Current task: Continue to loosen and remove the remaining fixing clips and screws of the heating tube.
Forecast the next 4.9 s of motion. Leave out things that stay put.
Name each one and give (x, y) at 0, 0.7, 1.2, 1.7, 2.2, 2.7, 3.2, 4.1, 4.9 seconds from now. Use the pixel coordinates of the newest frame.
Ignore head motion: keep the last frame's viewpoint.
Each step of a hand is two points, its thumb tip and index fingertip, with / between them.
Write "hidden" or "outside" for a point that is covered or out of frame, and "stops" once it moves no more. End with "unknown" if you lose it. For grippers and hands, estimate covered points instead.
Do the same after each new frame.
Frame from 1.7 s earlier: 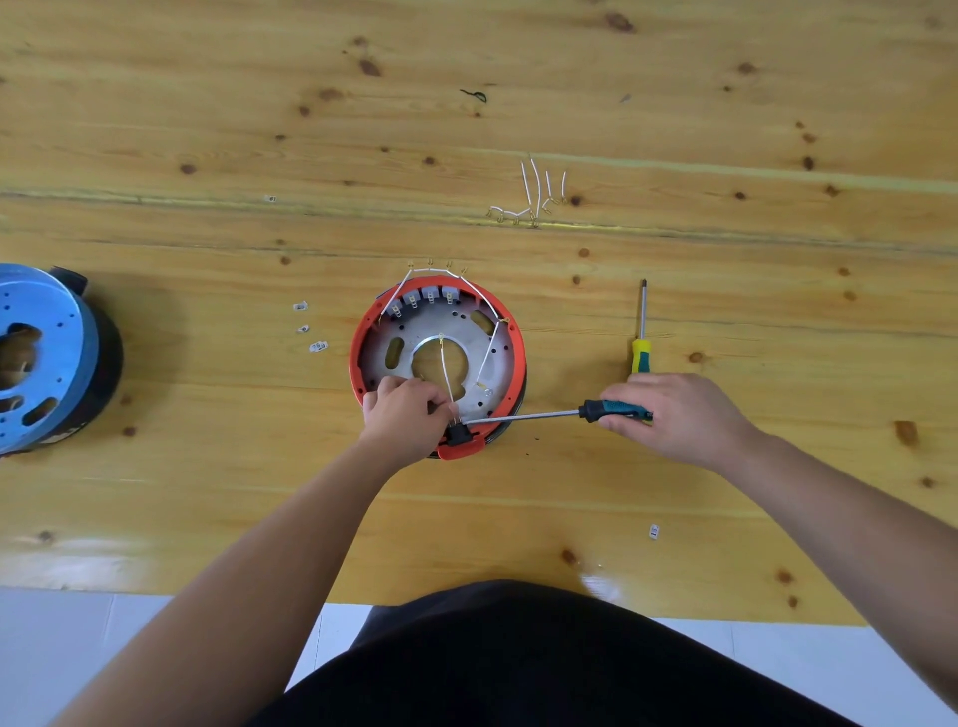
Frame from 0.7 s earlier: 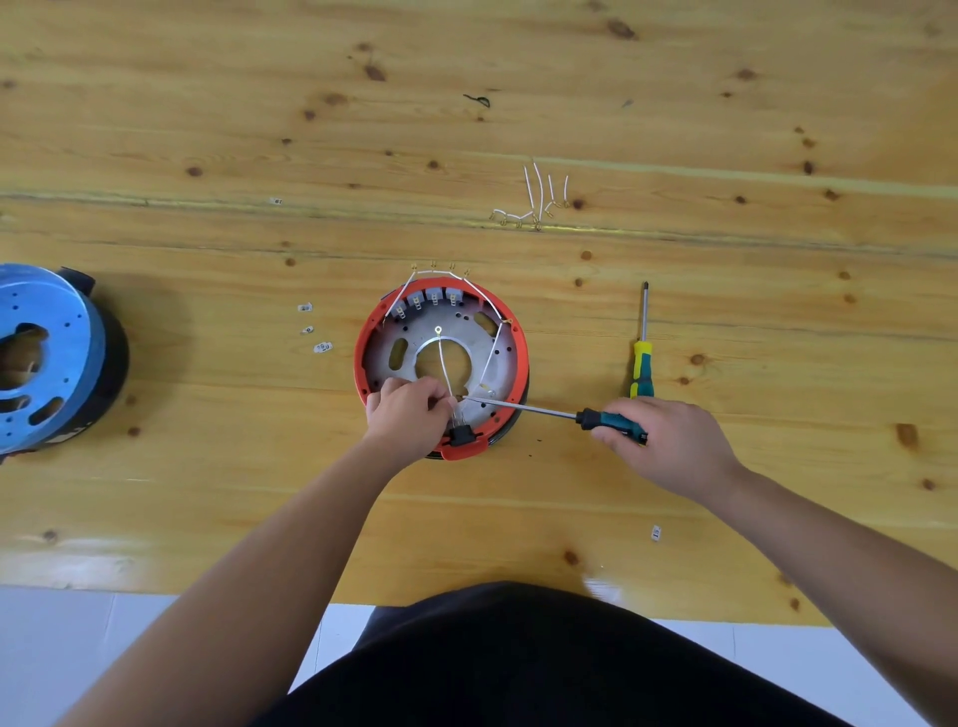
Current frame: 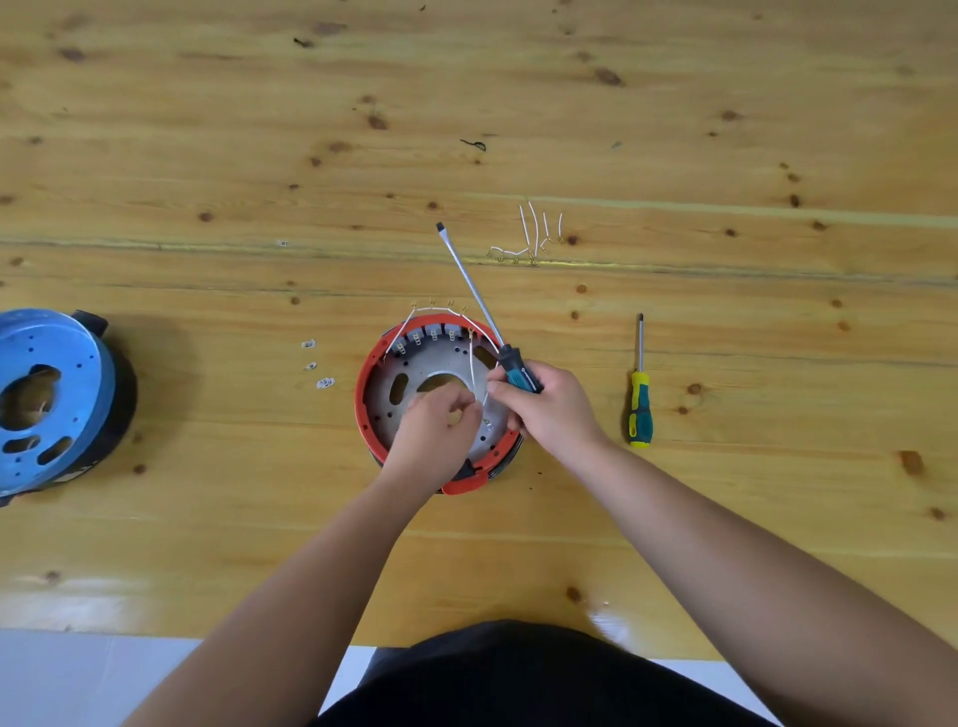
long teal and black screwdriver: (493, 327) (510, 315) (562, 242) (591, 205) (595, 205) (521, 334) (518, 390) (541, 382) (517, 386)
medium straight white wire: (472, 367) (497, 352) (555, 287) (576, 233) stops
left hand: (473, 403)/(473, 418) (492, 397)/(499, 408) (475, 315)/(477, 308) (465, 301)/(465, 310) (468, 300)/(467, 310) (430, 292)/(427, 274) (405, 398)/(405, 402) (432, 424)/(431, 418) (451, 429)/(433, 441)
right hand: (492, 385)/(491, 387) (500, 374)/(501, 382) (555, 289)/(560, 302) (576, 239)/(586, 240) (574, 228)/(585, 244) (541, 359)/(546, 355) (565, 372)/(574, 361) (562, 350)/(604, 301) (528, 357)/(565, 294)

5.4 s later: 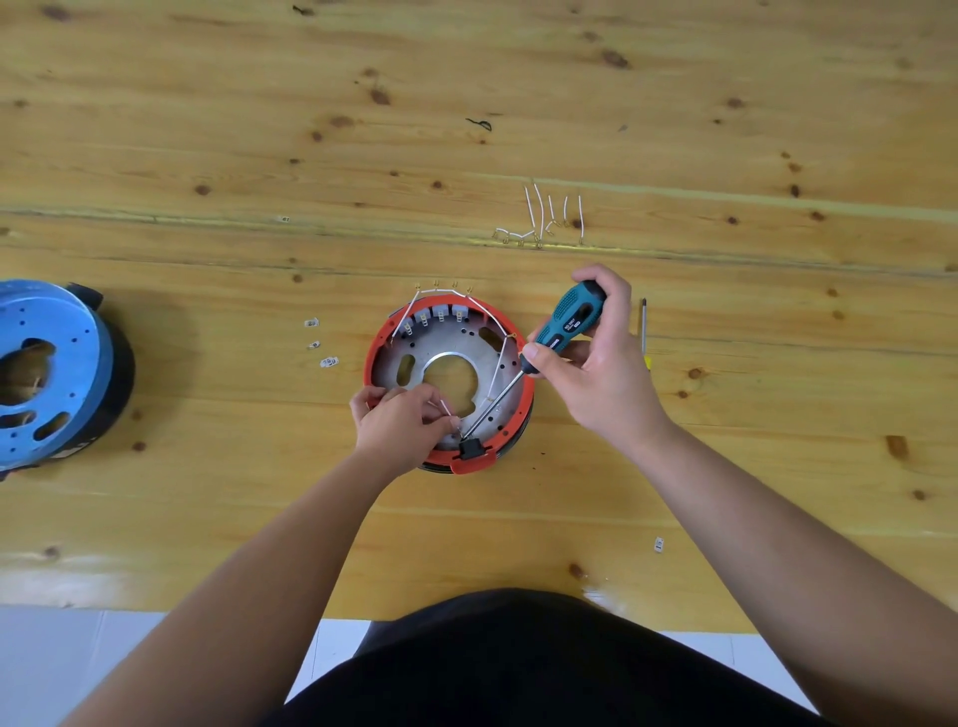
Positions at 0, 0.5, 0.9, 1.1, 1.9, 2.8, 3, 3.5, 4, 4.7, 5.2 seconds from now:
long teal and black screwdriver: (527, 370) (530, 386) (547, 417) (552, 426) (572, 369) (562, 412) (569, 405) (635, 319) (621, 276) (607, 277) (563, 329)
short straight white wire: (448, 412) (447, 413) (449, 412) (448, 412) (448, 400) (481, 368) (497, 359) (587, 261) (594, 230) stops
left hand: (455, 410)/(437, 416) (456, 411)/(438, 420) (460, 413)/(439, 421) (458, 412)/(438, 420) (448, 401)/(437, 409) (488, 365)/(494, 385) (502, 355)/(506, 374) (475, 288)/(471, 268) (467, 302)/(461, 284) (468, 302)/(462, 288) (449, 382)/(459, 366)
right hand: (531, 345)/(570, 279) (530, 373)/(573, 310) (557, 414)/(610, 369) (565, 424)/(617, 388) (590, 340)/(642, 284) (493, 383)/(511, 375) (506, 372)/(524, 365) (584, 276)/(611, 269) (590, 242)/(606, 240) (585, 236)/(590, 238) (570, 262)/(568, 273)

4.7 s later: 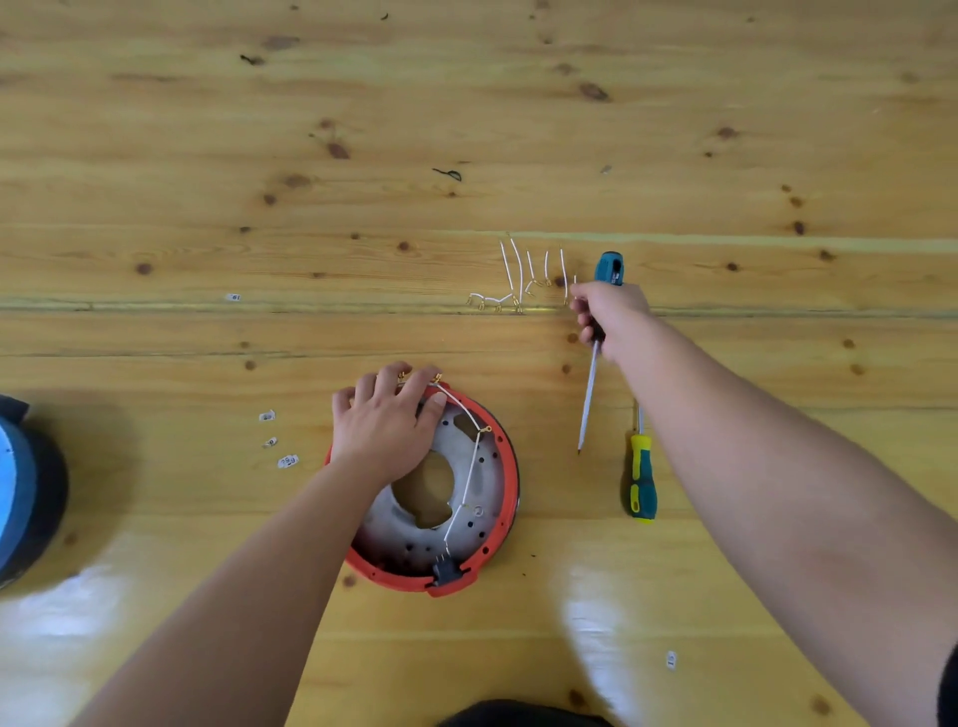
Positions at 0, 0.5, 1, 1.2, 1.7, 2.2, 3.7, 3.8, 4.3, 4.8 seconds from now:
long teal and black screwdriver: (596, 346) (547, 430) (556, 463) (565, 466) (558, 482) (559, 484) (580, 520) (576, 512) (562, 491) (561, 483)
left hand: (438, 392)/(433, 369) (419, 492)/(430, 471) (430, 544)/(428, 523) (449, 577)/(440, 529) (452, 577)/(445, 530) stops
right hand: (569, 301)/(575, 303) (549, 355)/(549, 365) (569, 415)/(574, 425) (586, 421)/(592, 436) (586, 432)/(594, 445) (585, 437)/(587, 452) (625, 486)/(629, 493) (619, 472)/(622, 484) (593, 443)/(599, 461) (590, 434)/(594, 450)

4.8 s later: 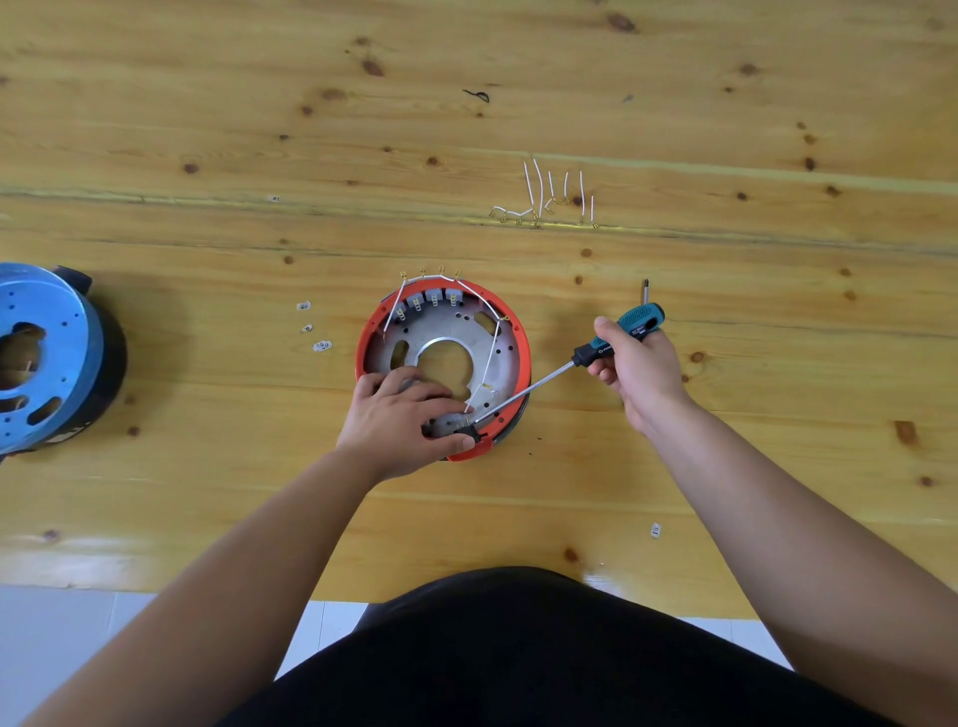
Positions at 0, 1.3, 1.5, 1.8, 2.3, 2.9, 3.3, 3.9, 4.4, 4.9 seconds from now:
long teal and black screwdriver: (569, 366) (582, 400) (586, 385) (575, 373) (582, 392) (582, 399) (581, 387) (558, 397) (573, 383) (592, 417)
long U-shaped white wire: (454, 279) (454, 279) (454, 279) (454, 279) (454, 279) (454, 279) (454, 279) (518, 301) (561, 336) (560, 344)
left hand: (471, 431)/(465, 404) (472, 431)/(466, 402) (473, 431)/(464, 402) (472, 432)/(465, 404) (472, 432)/(466, 405) (473, 432)/(464, 404) (473, 431)/(465, 403) (473, 432)/(465, 403) (471, 423)/(463, 404) (458, 393)/(459, 399)
right hand: (598, 321)/(601, 337) (627, 366)/(630, 381) (628, 347)/(632, 364) (610, 331)/(615, 349) (625, 357)/(624, 374) (626, 373)/(628, 384) (621, 349)/(624, 363) (596, 366)/(600, 381) (616, 346)/(620, 365) (596, 354)/(610, 371)

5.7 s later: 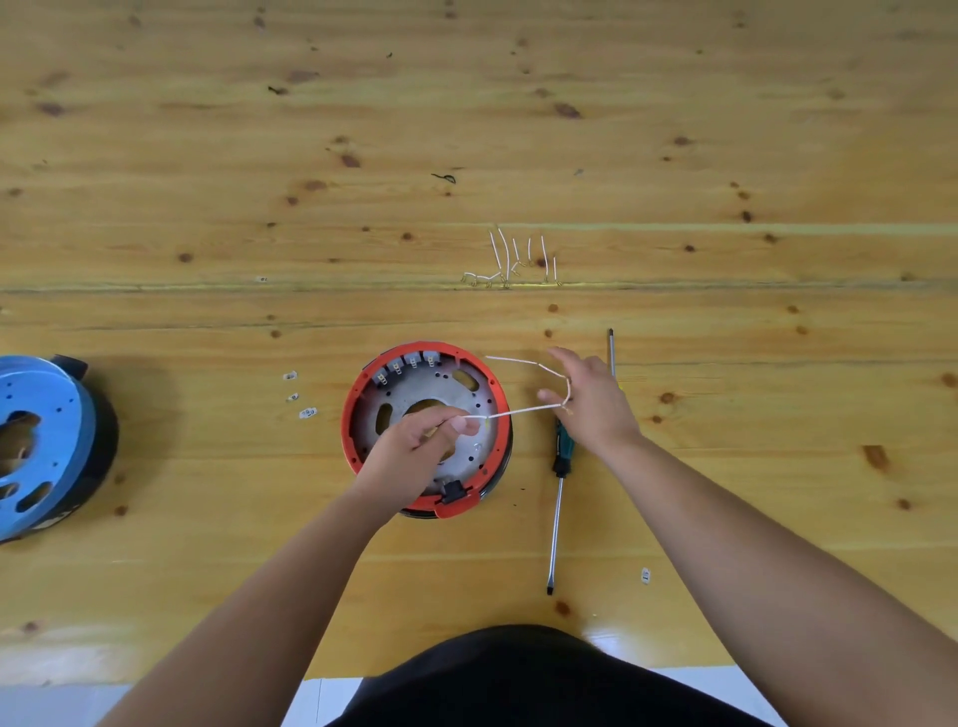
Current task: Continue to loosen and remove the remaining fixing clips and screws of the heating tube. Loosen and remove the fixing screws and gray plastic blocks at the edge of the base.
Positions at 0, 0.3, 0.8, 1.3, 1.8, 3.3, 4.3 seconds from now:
round metal base with red rim: (427, 430) (427, 430) (427, 430) (427, 430) (427, 430) (441, 449) (441, 454)
long U-shaped white wire: (566, 379) (566, 325) (535, 277) (533, 277) (417, 220) (403, 250) (403, 250)
left hand: (463, 412)/(479, 426) (448, 365)/(471, 376) (464, 353)/(480, 349) (464, 305)/(471, 312) (363, 272)/(370, 253) (362, 440)/(379, 378) (452, 535)/(456, 506)
right hand: (544, 388)/(549, 357) (561, 334)/(561, 336) (584, 298)/(581, 307) (583, 298)/(557, 286) (465, 241)/(459, 231) (512, 423)/(497, 402) (549, 435)/(561, 410)

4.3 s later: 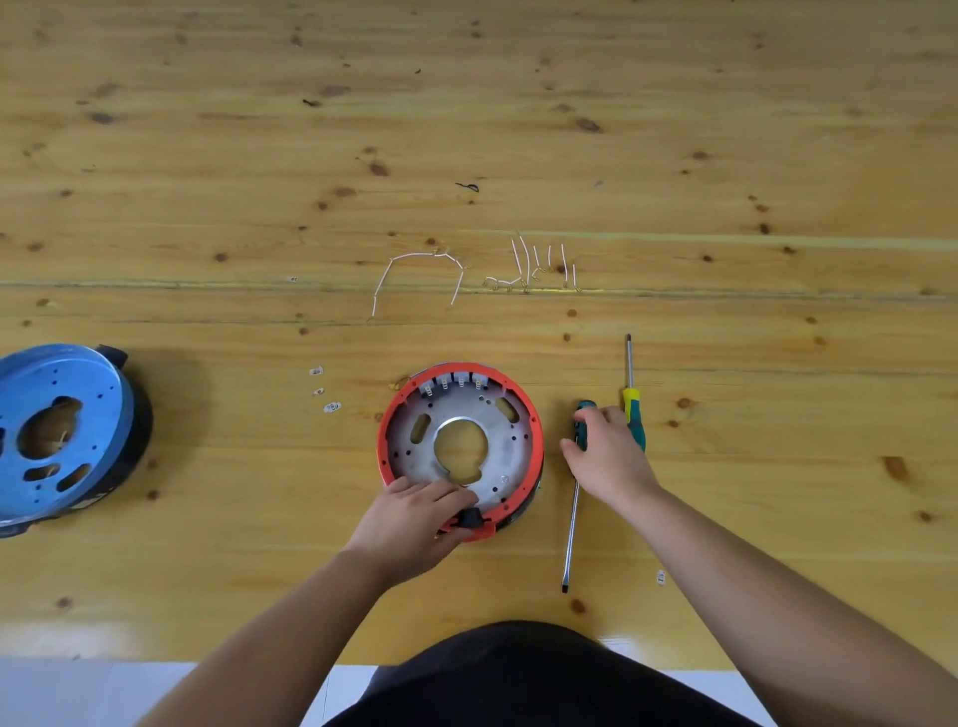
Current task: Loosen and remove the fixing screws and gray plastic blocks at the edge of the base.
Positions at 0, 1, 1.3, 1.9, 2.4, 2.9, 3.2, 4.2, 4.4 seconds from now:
round metal base with red rim: (461, 450) (473, 476) (465, 474) (446, 412) (445, 409) (398, 475) (404, 481) (422, 501) (454, 491)
long teal and black screwdriver: (576, 492) (575, 492) (575, 492) (575, 492) (576, 488) (564, 414) (557, 358) (522, 341) (515, 326)
left hand: (471, 528)/(475, 500) (414, 419)/(414, 382) (392, 425)/(409, 400) (382, 448)/(362, 403) (491, 466)/(490, 435) (480, 449)/(467, 440) (473, 442)/(463, 434) (404, 425)/(417, 408) (419, 415)/(415, 408)
right hand: (567, 435)/(579, 411) (522, 410)/(490, 388) (506, 406)/(511, 370) (512, 415)/(520, 365) (569, 439)/(597, 412) (574, 368)/(602, 329) (583, 317)/(615, 287) (524, 309)/(562, 265) (521, 300)/(559, 263)

